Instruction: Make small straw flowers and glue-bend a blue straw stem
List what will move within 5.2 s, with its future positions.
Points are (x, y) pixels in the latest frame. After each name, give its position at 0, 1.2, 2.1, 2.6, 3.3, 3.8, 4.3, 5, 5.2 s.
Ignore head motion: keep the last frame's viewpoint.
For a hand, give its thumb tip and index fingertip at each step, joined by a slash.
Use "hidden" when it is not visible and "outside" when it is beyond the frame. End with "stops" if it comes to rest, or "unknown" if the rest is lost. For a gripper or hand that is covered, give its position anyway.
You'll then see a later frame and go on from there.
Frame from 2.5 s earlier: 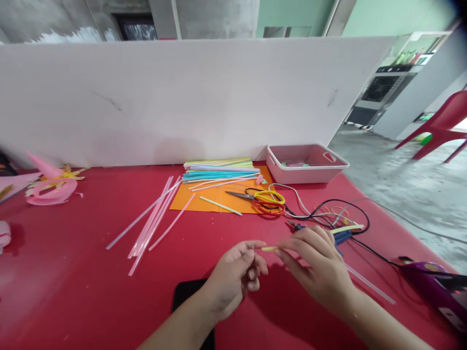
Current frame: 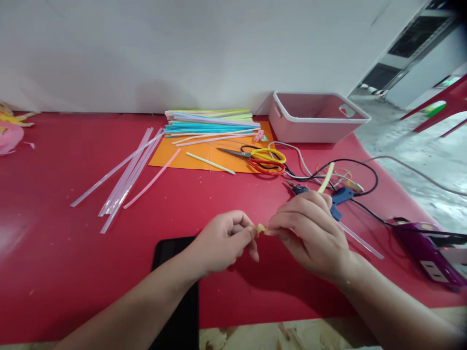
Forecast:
yellow plastic straw: (263, 229) (259, 216) (256, 222) (264, 238) (261, 222) (264, 234) (269, 232) stops
left hand: (261, 228)/(253, 236) (252, 211)/(242, 221) (256, 218)/(246, 226) (271, 245)/(260, 251) (260, 218)/(253, 230) (262, 228)/(259, 241) (257, 230)/(264, 233) (259, 231)/(262, 235) (260, 233)/(260, 240)

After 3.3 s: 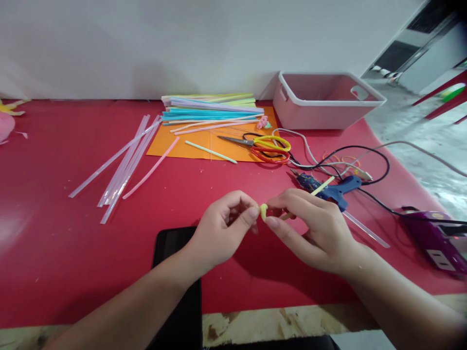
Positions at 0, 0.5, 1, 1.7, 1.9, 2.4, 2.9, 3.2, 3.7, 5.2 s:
yellow plastic straw: (264, 211) (267, 223) (272, 221) (273, 219) (272, 218) (271, 214) (264, 214) (272, 221) (261, 212) (262, 223)
left hand: (262, 207)/(256, 219) (265, 218)/(261, 230) (259, 220)/(267, 222) (262, 221)/(264, 225) (263, 222)/(263, 229) (268, 220)/(260, 231) (262, 214)/(254, 220) (268, 226)/(258, 233) (264, 216)/(256, 221) (265, 227)/(256, 235)
right hand: (271, 219)/(267, 216) (279, 218)/(271, 228) (281, 216)/(276, 226) (280, 215)/(278, 222) (279, 214)/(278, 222) (281, 215)/(270, 216) (280, 219)/(274, 226) (285, 217)/(270, 225) (278, 217)/(267, 224) (270, 220)/(265, 225)

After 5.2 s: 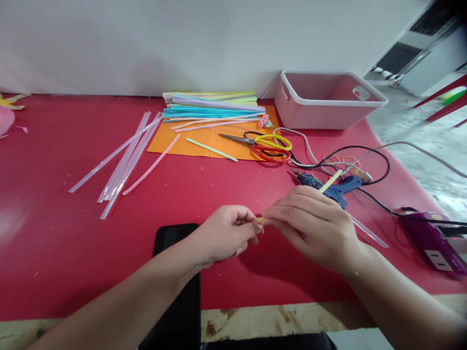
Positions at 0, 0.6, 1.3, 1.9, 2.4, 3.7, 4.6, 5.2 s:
yellow plastic straw: (262, 221) (272, 225) (258, 208) (265, 210) (263, 208) (263, 219) (265, 223) (259, 210)
left hand: (265, 225)/(256, 232) (268, 228)/(260, 238) (257, 207)/(252, 219) (264, 216)/(258, 225) (258, 214)/(256, 223) (260, 223)/(256, 231) (270, 240)/(264, 247) (252, 200)/(246, 210)
right hand: (270, 218)/(265, 222) (277, 216)/(268, 222) (272, 218)/(265, 219) (278, 206)/(272, 213) (274, 207)/(270, 210) (269, 220)/(269, 221) (270, 218)/(270, 218) (278, 221)/(268, 223)

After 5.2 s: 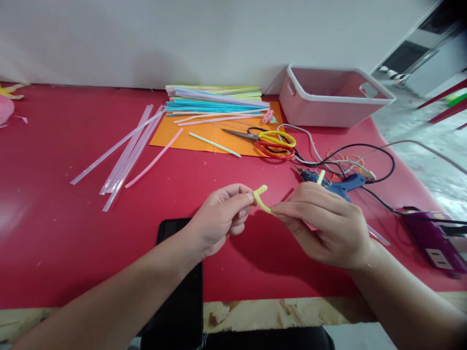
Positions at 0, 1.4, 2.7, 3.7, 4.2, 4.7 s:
yellow plastic straw: (263, 204) (284, 192) (280, 199) (275, 213) (274, 211) (275, 206)
thin metal wire: hidden (247, 196) hidden hidden (262, 202) (251, 198)
left hand: (256, 195)/(250, 204) (198, 245)/(202, 216) (272, 199)/(272, 197) (268, 207)/(269, 208) (249, 200)/(253, 204) (231, 194)/(232, 198)
right hand: (282, 216)/(272, 218) (293, 185)/(286, 190) (282, 199)/(279, 201) (279, 205)/(274, 211) (278, 205)/(274, 210) (278, 201)/(276, 207)

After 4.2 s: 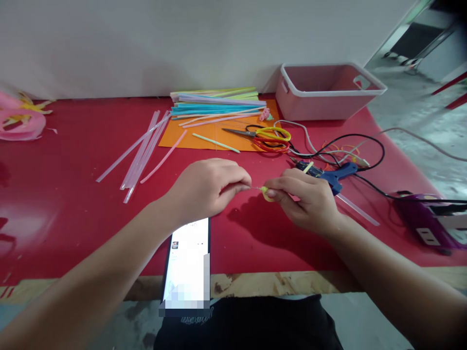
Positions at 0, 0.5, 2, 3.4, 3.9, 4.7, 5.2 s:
yellow plastic straw: (266, 194) (267, 191) (274, 182) (264, 192) (253, 188) (258, 200) (255, 192)
thin metal wire: (255, 188) (246, 185) (244, 173) hidden hidden hidden hidden
left hand: (243, 186)/(247, 190) (228, 181)/(230, 186) (209, 233)/(211, 206) (253, 189)/(254, 192) (247, 180)/(243, 185) (260, 206)/(256, 208) (257, 189)/(247, 192)
right hand: (269, 190)/(265, 194) (269, 187)/(268, 192) (276, 179)/(275, 185) (269, 196)/(274, 185) (270, 203)/(261, 198) (267, 206)/(262, 209) (265, 200)/(261, 201)

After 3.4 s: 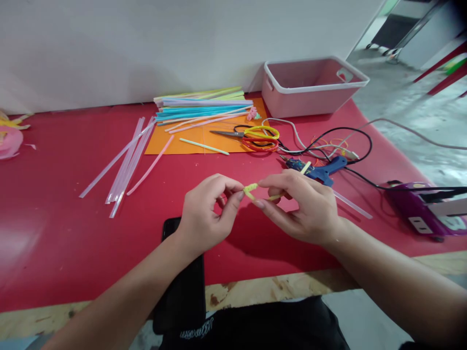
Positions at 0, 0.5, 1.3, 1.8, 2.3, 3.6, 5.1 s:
yellow plastic straw: (252, 196) (241, 194) (248, 205) (244, 197) (249, 195) (245, 195) (255, 199)
thin metal wire: hidden hidden hidden hidden hidden (260, 171) (264, 225)
left hand: (242, 194)/(243, 197) (233, 186)/(230, 191) (251, 211)/(247, 213) (246, 194)/(236, 197) (249, 197)/(249, 190) (241, 195)/(238, 203) (244, 200)/(242, 187)
right hand: (258, 200)/(261, 189) (260, 207)/(250, 204) (256, 211)/(251, 215) (255, 205)/(251, 205) (254, 208)/(249, 210) (256, 202)/(251, 204) (252, 203)/(257, 203)

